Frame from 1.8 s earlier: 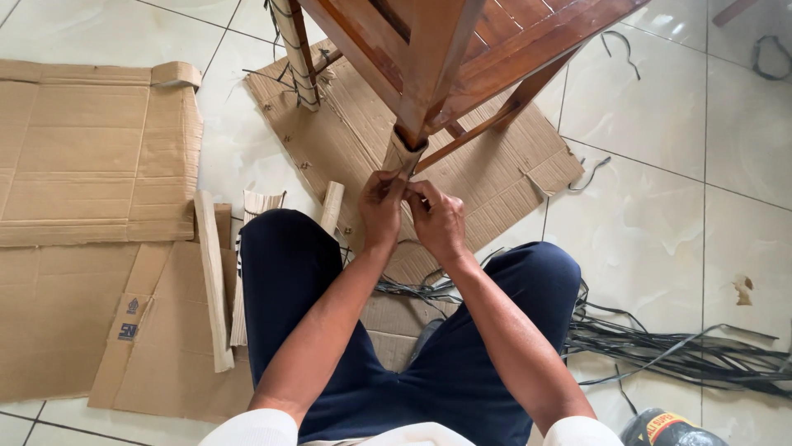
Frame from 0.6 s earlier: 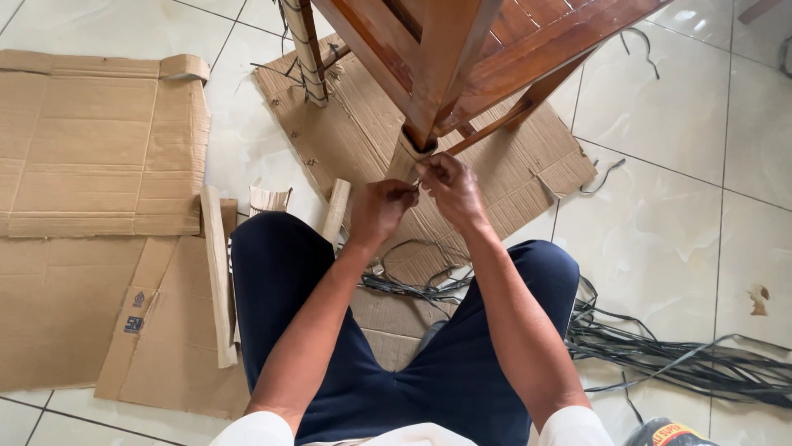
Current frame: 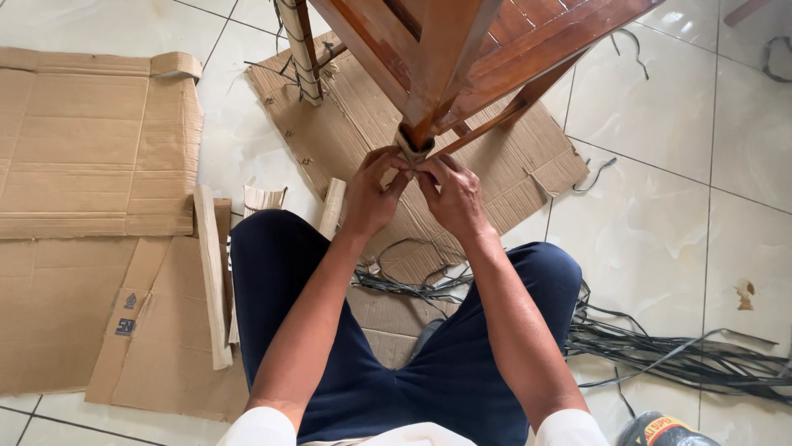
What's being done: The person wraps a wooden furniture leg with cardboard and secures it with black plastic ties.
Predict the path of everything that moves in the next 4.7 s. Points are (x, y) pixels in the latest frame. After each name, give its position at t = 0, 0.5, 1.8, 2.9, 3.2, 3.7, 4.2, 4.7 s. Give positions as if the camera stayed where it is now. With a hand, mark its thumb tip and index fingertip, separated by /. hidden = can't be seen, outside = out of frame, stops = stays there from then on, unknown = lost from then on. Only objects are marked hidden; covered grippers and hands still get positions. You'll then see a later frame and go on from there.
left hand: (408, 173)/(405, 166) (386, 155)/(394, 154) (408, 164)/(410, 161) (398, 162)/(398, 161) (390, 161)/(391, 160) (394, 164)/(393, 161) (402, 173)/(401, 169) (398, 165)/(402, 152)
right hand: (418, 174)/(417, 166) (421, 170)/(423, 164) (421, 164)/(422, 157) (426, 164)/(429, 158) (430, 159)/(435, 157) (429, 160)/(432, 159) (415, 166)/(411, 153) (418, 167)/(416, 158)

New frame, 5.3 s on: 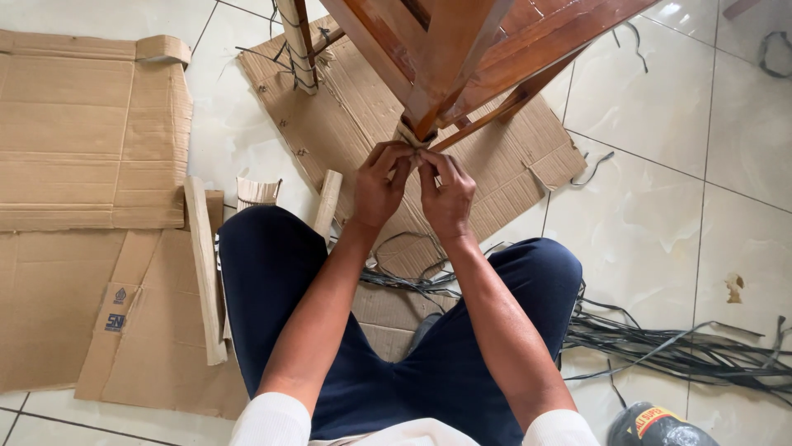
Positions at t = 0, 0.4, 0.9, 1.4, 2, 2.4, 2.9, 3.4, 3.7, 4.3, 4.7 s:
left hand: (410, 157)/(411, 149) (410, 158)/(409, 150) (410, 156)/(409, 147) (414, 155)/(412, 148) (411, 150)/(409, 145) (407, 145)/(404, 145) (406, 149)/(408, 141) (408, 150)/(409, 143) (406, 149)/(406, 143) (394, 145)/(397, 138) (414, 146)/(403, 135)

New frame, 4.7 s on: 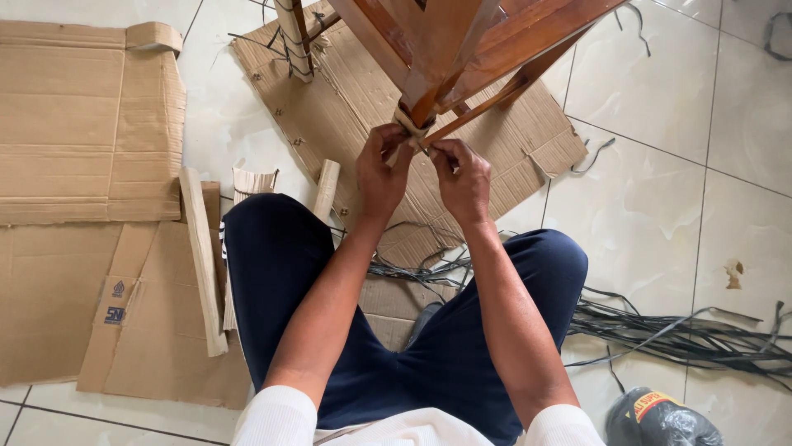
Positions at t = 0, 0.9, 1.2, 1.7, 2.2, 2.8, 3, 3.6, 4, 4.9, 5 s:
black plastic tie: (415, 140) (410, 136) (425, 127) stops
black plastic tie: (408, 223) (408, 223) (408, 223) (408, 223) (408, 223) (459, 205) (458, 216) (471, 173) (470, 161) (530, 118) (556, 106)
left hand: (412, 141)/(401, 130) (398, 135)/(396, 138) (389, 151)/(391, 154) (420, 196)/(415, 194) (422, 198)/(419, 197) (421, 201)/(419, 198) (420, 204)/(420, 201) (438, 204)/(436, 201) (439, 180)/(439, 183) (377, 115)/(371, 100) (394, 132)/(384, 99)
right hand: (433, 151)/(435, 144) (444, 162)/(446, 160) (469, 169)/(473, 168) (475, 210)/(477, 208) (456, 241)/(452, 229) (460, 244)/(450, 229) (457, 240)/(449, 231) (457, 199)/(447, 188) (449, 186)/(442, 181) (536, 138)/(536, 145) (545, 121)/(546, 129)

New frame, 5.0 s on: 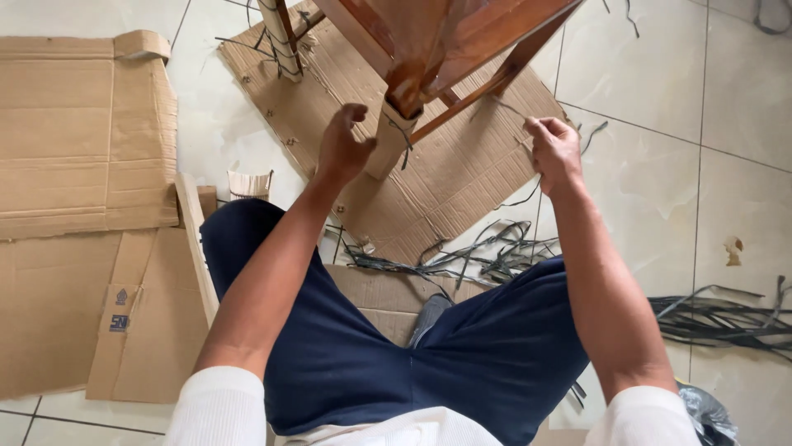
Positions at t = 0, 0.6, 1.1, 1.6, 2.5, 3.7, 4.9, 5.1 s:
black plastic tie: (526, 121) (421, 162) (423, 150) (457, 140) (409, 136) (337, 160) (345, 138) (358, 133)
left hand: (376, 140)/(364, 107) (404, 167)/(390, 127) (406, 167)/(398, 131) (412, 170)/(404, 131) (362, 128)/(373, 126) (376, 168)/(369, 161) (364, 143)/(368, 152) (366, 138)/(370, 147)
right hand: (527, 121)/(528, 130) (394, 163)/(400, 149) (401, 164)/(402, 158) (431, 136)/(427, 135) (417, 146)/(418, 141) (331, 154)/(332, 144) (408, 181)/(412, 181) (430, 141)/(435, 139)

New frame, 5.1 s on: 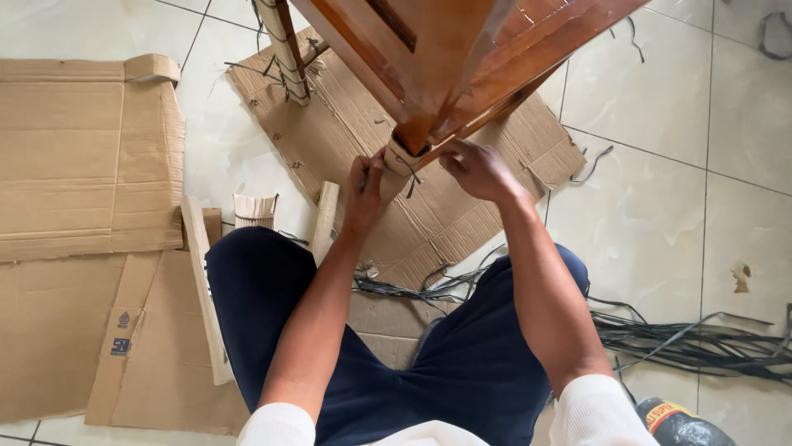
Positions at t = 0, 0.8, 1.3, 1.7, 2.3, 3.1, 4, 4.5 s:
black plastic tie: (375, 167) (383, 168) (381, 167) (376, 165) (394, 184) (396, 194) stops
left hand: (378, 160)/(382, 169) (379, 156)/(378, 169) (377, 154)/(375, 169) (374, 164)/(377, 171) (393, 188)/(393, 190) (396, 191)/(396, 196) (398, 200)/(399, 197) (400, 208)/(402, 203)
right hand: (442, 163)/(446, 161) (414, 157)/(405, 151) (421, 160)/(418, 160) (426, 157)/(430, 155) (409, 197)/(410, 195) (401, 213)/(401, 211) (402, 191)/(405, 183) (405, 192)/(404, 183)

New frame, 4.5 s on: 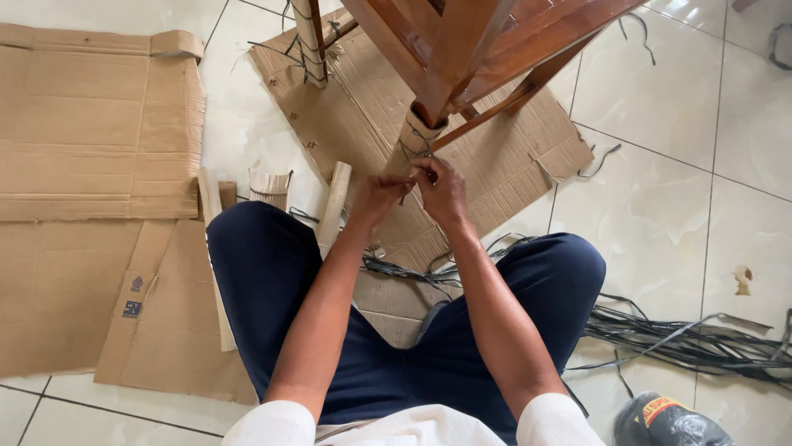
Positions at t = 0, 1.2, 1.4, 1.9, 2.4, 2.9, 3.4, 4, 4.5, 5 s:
black plastic tie: (410, 173) (408, 160) stops
left hand: (410, 188)/(412, 184) (402, 165)/(400, 163) (405, 166)/(404, 162) (407, 169)/(403, 164) (393, 166)/(393, 163) (387, 159)/(387, 157) (389, 167)/(398, 154) (396, 169)/(401, 165) (385, 146)/(405, 158) (403, 155)/(410, 160)
right hand: (417, 170)/(416, 161) (414, 167)/(421, 160) (414, 166)/(416, 159) (417, 169)/(415, 162) (430, 160)/(434, 158) (435, 162)/(437, 158) (418, 172)/(417, 167) (415, 169)/(412, 158) stops

